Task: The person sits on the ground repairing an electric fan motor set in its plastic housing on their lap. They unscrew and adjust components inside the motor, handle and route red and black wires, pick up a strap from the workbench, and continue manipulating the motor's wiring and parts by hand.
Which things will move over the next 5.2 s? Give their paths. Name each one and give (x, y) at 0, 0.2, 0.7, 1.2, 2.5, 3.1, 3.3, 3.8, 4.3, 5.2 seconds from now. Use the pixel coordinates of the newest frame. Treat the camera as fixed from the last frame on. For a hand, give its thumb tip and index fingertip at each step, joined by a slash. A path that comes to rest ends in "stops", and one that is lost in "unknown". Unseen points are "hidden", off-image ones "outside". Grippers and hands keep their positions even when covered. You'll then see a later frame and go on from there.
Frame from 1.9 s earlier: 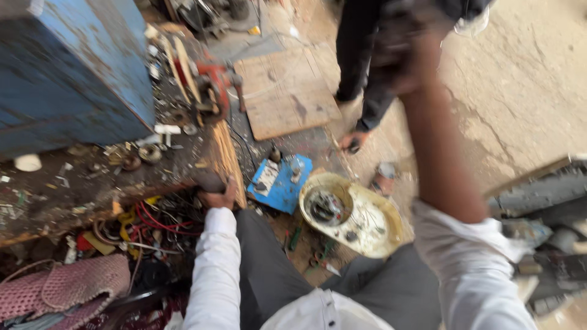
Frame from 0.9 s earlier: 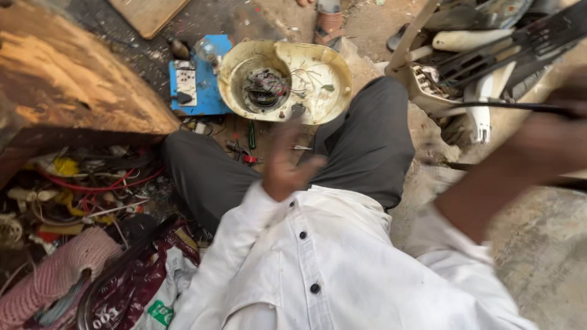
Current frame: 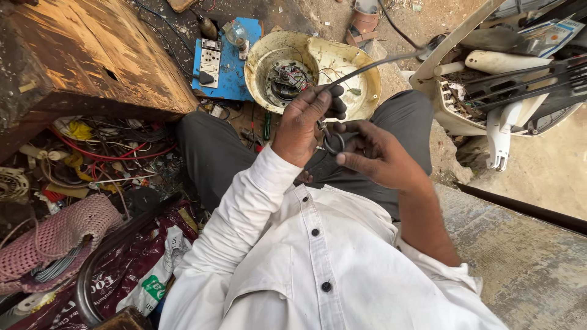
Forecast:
cream plastic motor housing: (314, 75) (314, 75) (314, 75) (321, 78) (355, 101) stops
grey power cord: (353, 73) (347, 77) (352, 117) (273, 58) (293, 69) stops
thin red wire: hidden hidden hidden hidden (347, 111) (363, 126) (369, 126) (340, 122) (345, 114) (346, 118)
left hand: (324, 98)/(337, 93) (329, 111)/(339, 92) (335, 122)/(339, 105) (249, 68)/(251, 55) (304, 130)/(304, 112) (323, 134)/(324, 130) (328, 134)/(325, 129) (327, 136)/(329, 124) (333, 135)/(332, 126) (314, 78)/(318, 79)
right hand: (341, 160)/(337, 132) (355, 154)/(350, 137) (433, 112)/(443, 94) (368, 90)/(380, 71) (361, 110)/(362, 118) (389, 129)/(391, 124) (392, 127)/(398, 113) (345, 141)/(345, 134) (349, 132)/(352, 126) (359, 128)/(353, 124)

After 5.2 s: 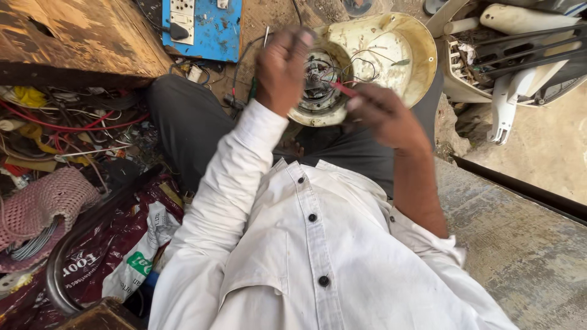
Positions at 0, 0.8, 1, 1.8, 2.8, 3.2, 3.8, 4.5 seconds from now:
thin red wire: (343, 88) (355, 78) (347, 83) (364, 82) (365, 90) (372, 89) (383, 86) (380, 84)
left hand: (307, 38)/(312, 39) (318, 77)/(314, 69) (319, 92)/(310, 66) (360, 86)/(358, 82) (359, 95)/(359, 89) (357, 89)/(363, 83) (380, 89)/(384, 84) (381, 85)/(382, 80)
right hand: (357, 101)/(351, 95) (396, 74)/(405, 84) (372, 87)/(375, 93) (369, 90)/(374, 85) (382, 105)/(386, 95) (388, 98)/(389, 87) (392, 87)/(390, 94) (387, 88)/(393, 87)

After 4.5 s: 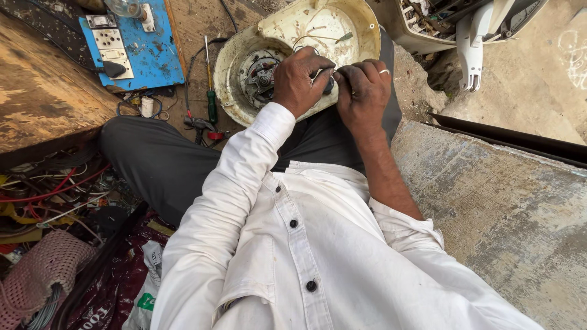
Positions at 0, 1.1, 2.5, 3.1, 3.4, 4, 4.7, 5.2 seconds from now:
cream plastic motor housing: (298, 57) (298, 57) (299, 63) (296, 66) (296, 67) (295, 68) (297, 64) (298, 72)
thin red wire: (328, 71) hidden hidden hidden hidden (316, 74) hidden hidden
left hand: (331, 71)/(330, 66) (317, 74)/(321, 70) (322, 76)/(323, 74) (325, 78)/(328, 73) (325, 78)/(326, 73) (315, 76)/(320, 71) (322, 75)/(326, 70) (326, 78)/(330, 73)
right hand: (336, 74)/(341, 71) (344, 61)/(333, 51) (365, 64)/(360, 55) (367, 66)/(360, 55) (367, 64)/(360, 54) (327, 87)/(330, 83) (332, 83)/(337, 85) (333, 84)/(336, 85)

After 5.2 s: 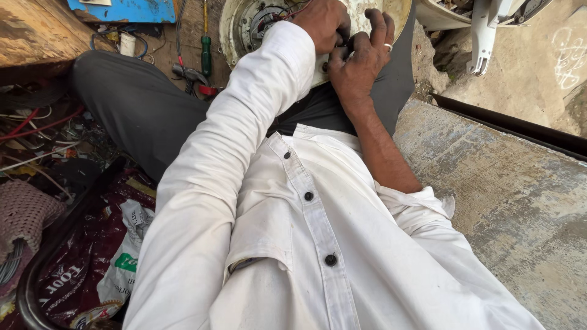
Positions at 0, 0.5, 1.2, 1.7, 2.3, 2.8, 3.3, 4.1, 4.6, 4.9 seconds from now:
cream plastic motor housing: (314, 26) (311, 27) (313, 29) (310, 31) (309, 26) (314, 9) stops
left hand: (339, 39)/(344, 34) (337, 32)/(340, 28) (337, 39)/(344, 23) (333, 35)/(338, 31) (337, 33)/(341, 24) (334, 45)/(334, 28) (328, 46)/(328, 30) (334, 27)/(337, 12) (333, 26)/(335, 6) (331, 25)/(332, 1)
right hand: (347, 46)/(351, 47) (343, 47)/(350, 45) (340, 41)/(350, 43) (346, 43)/(349, 47) (347, 40)/(352, 39) (342, 34)/(346, 25) (348, 38)/(341, 23) (334, 39)/(339, 26) (336, 37)/(338, 24) (333, 42)/(338, 28)

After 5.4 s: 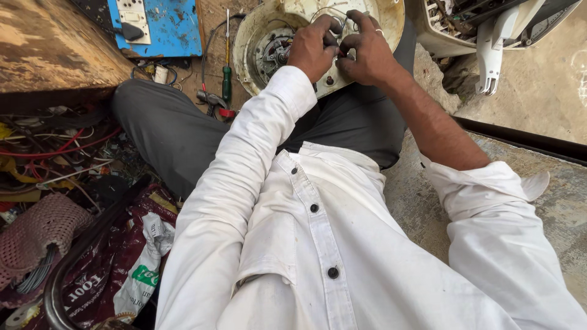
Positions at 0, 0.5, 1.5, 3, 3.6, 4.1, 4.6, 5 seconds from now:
thin red wire: hidden hidden (304, 64) (326, 86) stops
left hand: (335, 48)/(336, 29) (334, 49)/(337, 31) (322, 94)/(325, 87) (348, 43)/(348, 31) (334, 44)/(333, 41) (331, 48)/(329, 43) (335, 44)/(334, 46) (333, 54)/(332, 50)
right hand: (343, 62)/(345, 53) (343, 64)/(345, 54) (342, 82)/(336, 72) (361, 34)/(360, 35) (393, 25)/(405, 15) unknown

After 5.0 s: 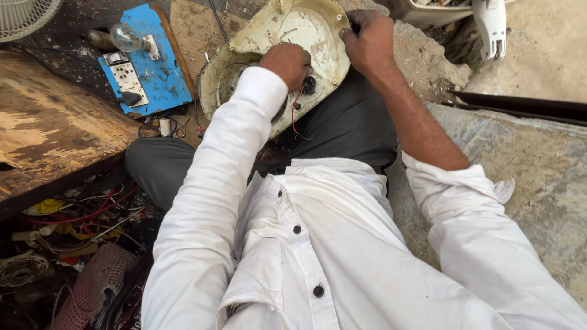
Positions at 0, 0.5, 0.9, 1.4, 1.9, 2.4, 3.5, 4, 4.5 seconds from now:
left hand: (307, 68)/(307, 64) (295, 78)/(303, 77) (305, 68)/(307, 66) (303, 66)/(307, 68) (300, 67)/(309, 68) (305, 75)/(310, 67) (301, 60)/(303, 45) (304, 64)/(306, 58) (301, 71)/(308, 67)
right hand: (343, 31)/(346, 15) (343, 31)/(348, 15) (344, 29)/(348, 13) (343, 30)/(347, 14) (345, 31)/(347, 18) (342, 33)/(349, 18) (310, 60)/(314, 57) (319, 59)/(318, 56) (353, 42)/(360, 29)

